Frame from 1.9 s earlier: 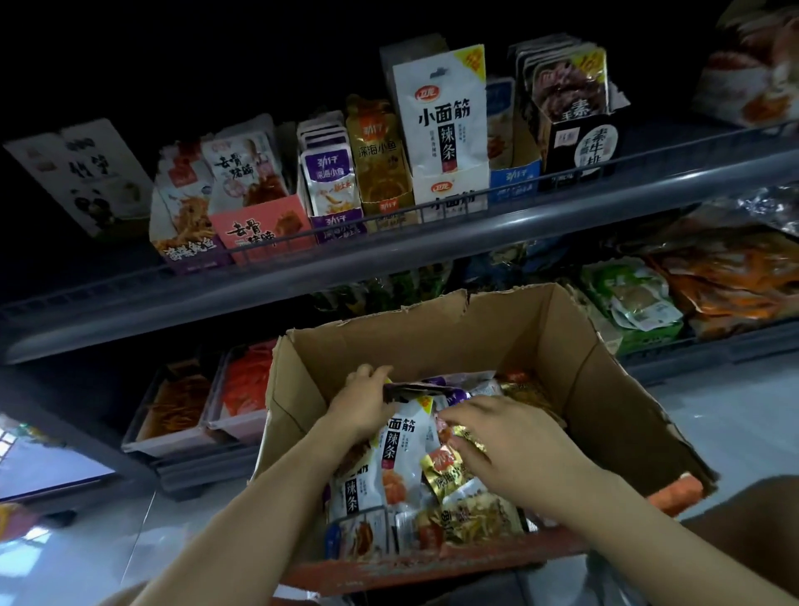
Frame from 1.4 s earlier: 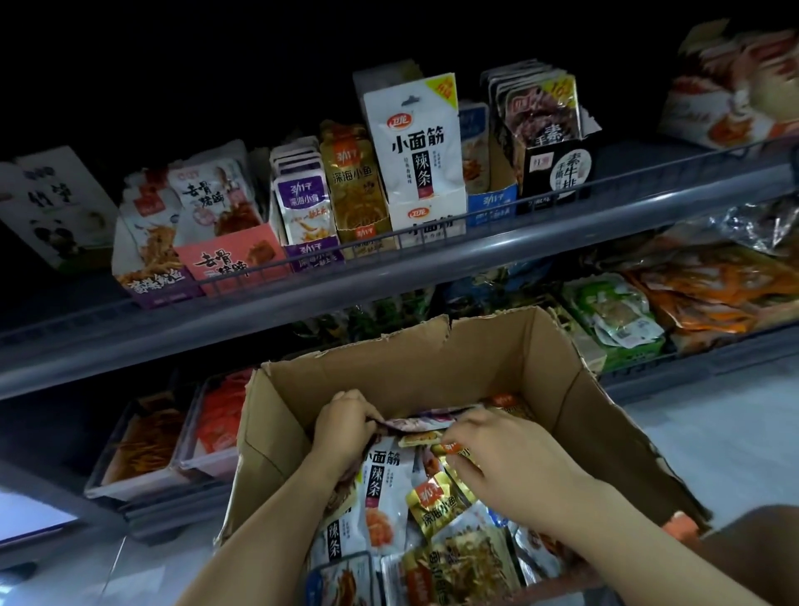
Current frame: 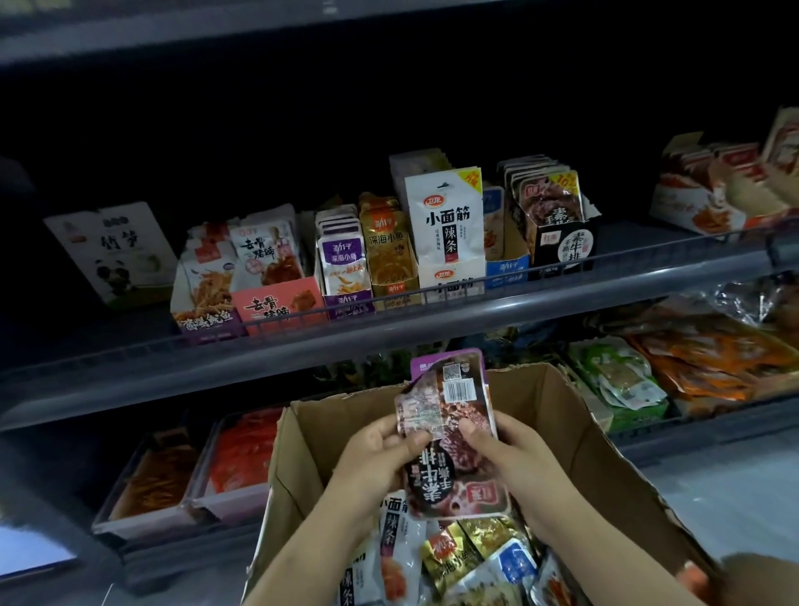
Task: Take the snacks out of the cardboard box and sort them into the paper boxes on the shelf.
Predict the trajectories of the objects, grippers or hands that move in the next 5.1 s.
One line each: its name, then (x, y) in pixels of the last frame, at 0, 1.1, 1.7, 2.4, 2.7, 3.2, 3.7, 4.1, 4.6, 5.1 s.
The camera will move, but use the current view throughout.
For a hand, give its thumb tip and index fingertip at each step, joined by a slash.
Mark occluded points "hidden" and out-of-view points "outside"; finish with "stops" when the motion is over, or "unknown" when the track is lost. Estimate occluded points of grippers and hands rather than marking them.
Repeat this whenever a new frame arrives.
purple and white squid snack packet: (444, 365) (372, 362) (239, 314) (221, 281) (218, 281) (208, 283) stops
dark vegetarian steak packet: (452, 444) (297, 401) (192, 371) (153, 359) (149, 363) (204, 351) (282, 361) (326, 373) (345, 359) (457, 317)
left hand: (432, 440)/(427, 423) (288, 345)/(313, 365) (178, 340)/(181, 341) (145, 349)/(145, 351) (141, 352)/(147, 354) (201, 334)/(204, 336) (293, 352)/(290, 340) (318, 358)/(322, 345) (341, 350)/(353, 344) (399, 300)/(449, 342)
right hand: (459, 423)/(452, 419) (361, 337)/(365, 343) (260, 292)/(260, 287) (203, 247)/(210, 243) (210, 258)/(194, 234) (179, 292)/(165, 266) (243, 286)/(281, 301) (308, 294)/(319, 315) (385, 341)/(359, 320) (515, 311)/(504, 307)

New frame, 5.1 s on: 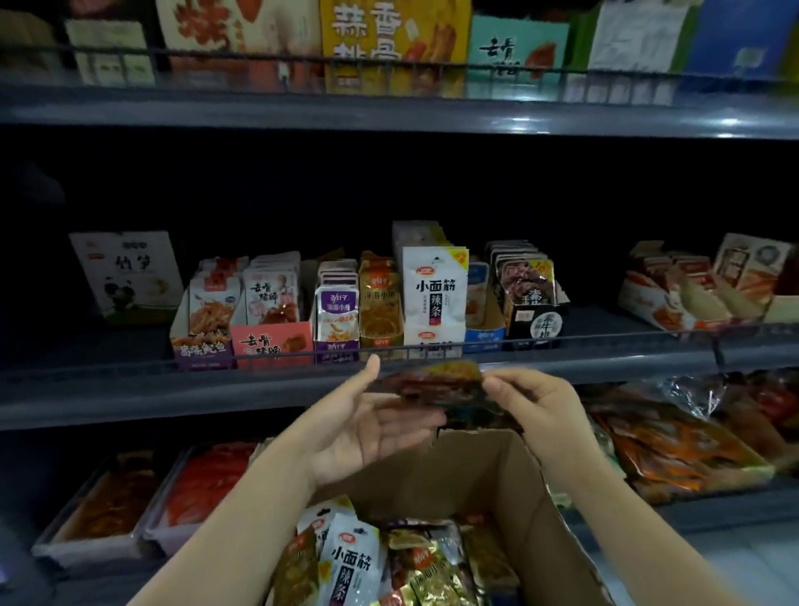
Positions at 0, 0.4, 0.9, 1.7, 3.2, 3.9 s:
dark vegetarian steak packet: (432, 381) (503, 388) (541, 258) (535, 289) stops
left hand: (385, 358)/(423, 401) (480, 360)/(473, 328) (540, 240)/(532, 238) (540, 284)/(547, 249) (455, 522)/(456, 533) (440, 562)/(434, 566)
right hand: (481, 382)/(472, 378) (532, 348)/(528, 351) (562, 326)/(572, 300) (539, 354)/(553, 313) (514, 538)/(493, 511) (506, 537)/(499, 513)

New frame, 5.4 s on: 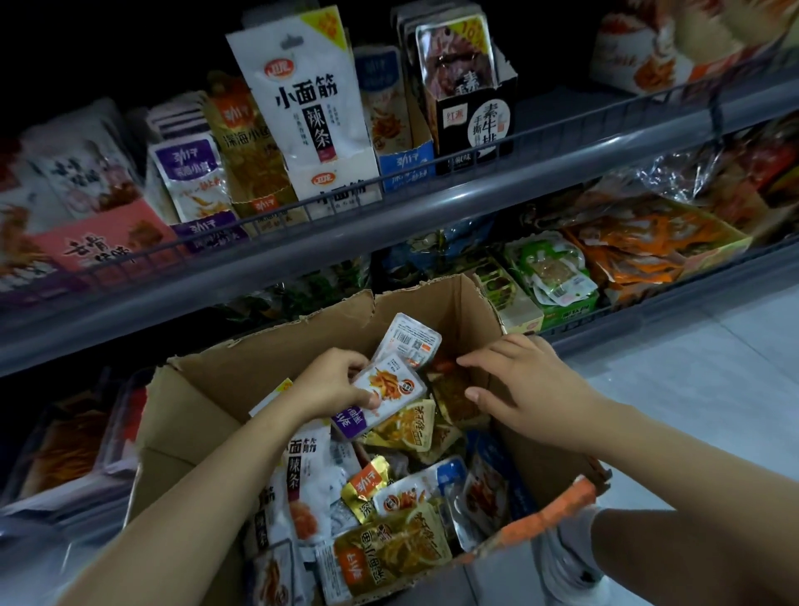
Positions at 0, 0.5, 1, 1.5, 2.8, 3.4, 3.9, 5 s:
bunch of purple and white fish packets: (385, 381) (318, 357) (280, 384) (268, 376) (259, 361) (248, 337) (196, 290) (164, 255)
gold fish snack packet: (404, 427) (381, 362) (329, 360) (320, 337) (347, 323) (298, 330) (263, 208) (185, 122)
left hand: (379, 403)/(376, 386) (335, 370)/(328, 351) (300, 378)/(317, 366) (290, 374)/(304, 350) (282, 358)/(283, 331) (281, 328)/(276, 313) (218, 276)/(194, 267) (167, 230)/(160, 230)
right hand: (462, 385)/(448, 349) (411, 365)/(411, 316) (356, 322)/(371, 321) (377, 300)/(372, 261) (370, 287)/(364, 280) (304, 307)/(323, 292) (279, 170)/(282, 133) (177, 95)/(192, 73)

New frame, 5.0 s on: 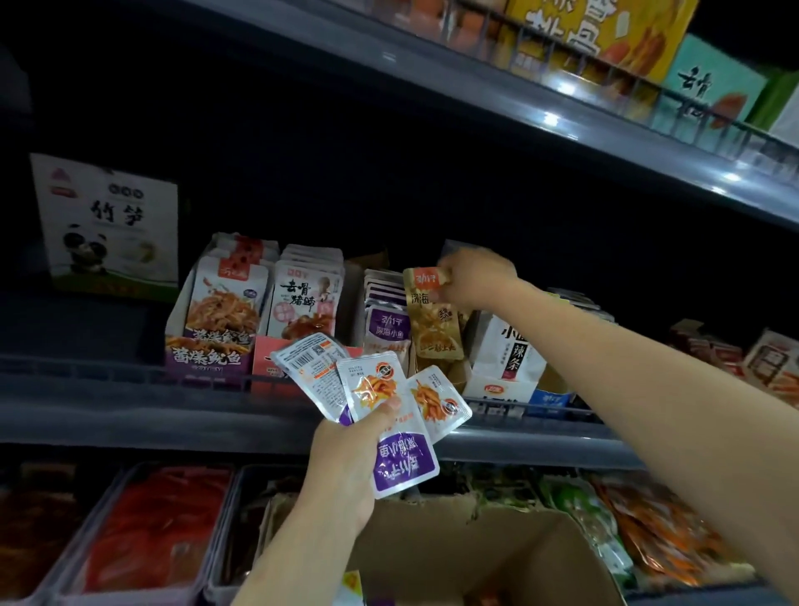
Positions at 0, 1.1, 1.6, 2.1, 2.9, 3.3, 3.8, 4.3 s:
bunch of purple and white fish packets: (381, 412) (379, 414) (378, 416) (414, 431) (457, 451) (468, 432) (466, 493) (446, 480)
gold fish snack packet: (433, 315) (440, 340) stops
left hand: (406, 398)/(380, 386) (405, 400)/(376, 390) (403, 404)/(378, 392) (444, 425)/(421, 396) (449, 511)/(451, 477) (412, 458)/(416, 455) (411, 435)/(410, 447) (405, 459)/(389, 443)
right hand: (429, 292)/(439, 281) (439, 323)/(437, 305) (434, 302)/(428, 289) (407, 409)/(414, 387) (460, 380)/(486, 373) (519, 373)/(509, 371) (498, 456)/(487, 478) (496, 449)/(487, 467)

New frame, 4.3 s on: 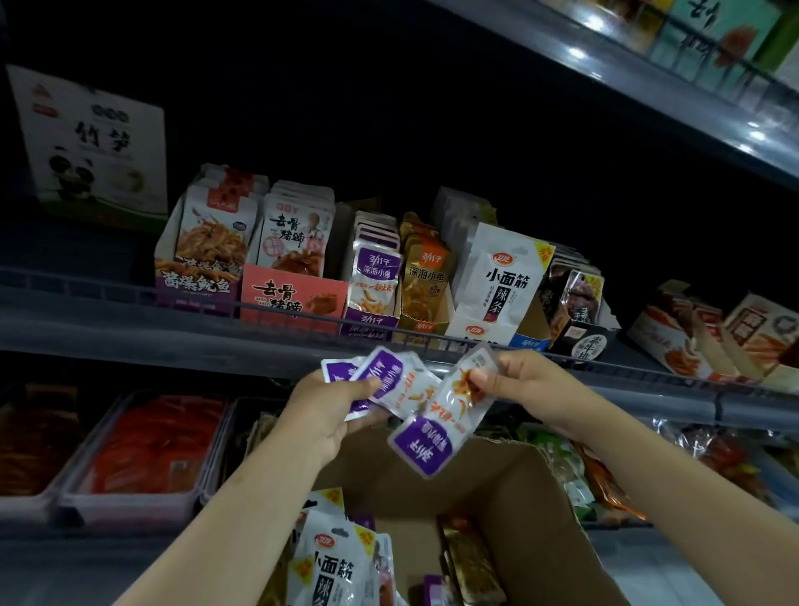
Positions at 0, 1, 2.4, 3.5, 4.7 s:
bunch of purple and white fish packets: (419, 400) (424, 376) (381, 280) stops
left hand: (384, 384)/(371, 372) (417, 376)/(406, 361) (380, 271)/(390, 246) (421, 323)/(433, 264) (469, 565)/(448, 548)
right hand: (467, 374)/(459, 392) (453, 347)/(463, 332) (393, 377)/(388, 329) (430, 379)/(432, 316) (574, 595)/(571, 517)

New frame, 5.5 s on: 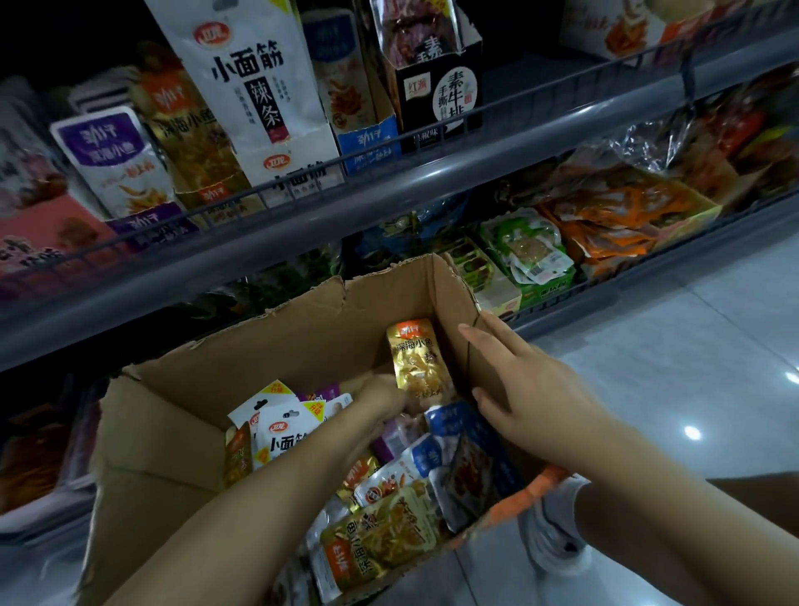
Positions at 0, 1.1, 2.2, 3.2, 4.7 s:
gold fish snack packet: (419, 362) (333, 347) (377, 321) (341, 343) (356, 421)
gold fish snack packet: hidden (386, 453) (262, 351) (267, 351) (333, 502)
blue and white snack packet: hidden hidden (333, 340) (295, 337) (424, 444)
purple snack packet with barcode: (399, 435) (315, 483) (261, 435) (303, 440) (246, 551)
left hand: (428, 410)/(421, 398) (359, 419)/(353, 396) (266, 369)/(261, 351) (286, 354)/(305, 348) (316, 483)/(341, 433)
right hand: (469, 385)/(455, 314) (338, 374)/(350, 350) (372, 333)/(356, 330) (339, 341)/(324, 341) (336, 416)/(324, 398)

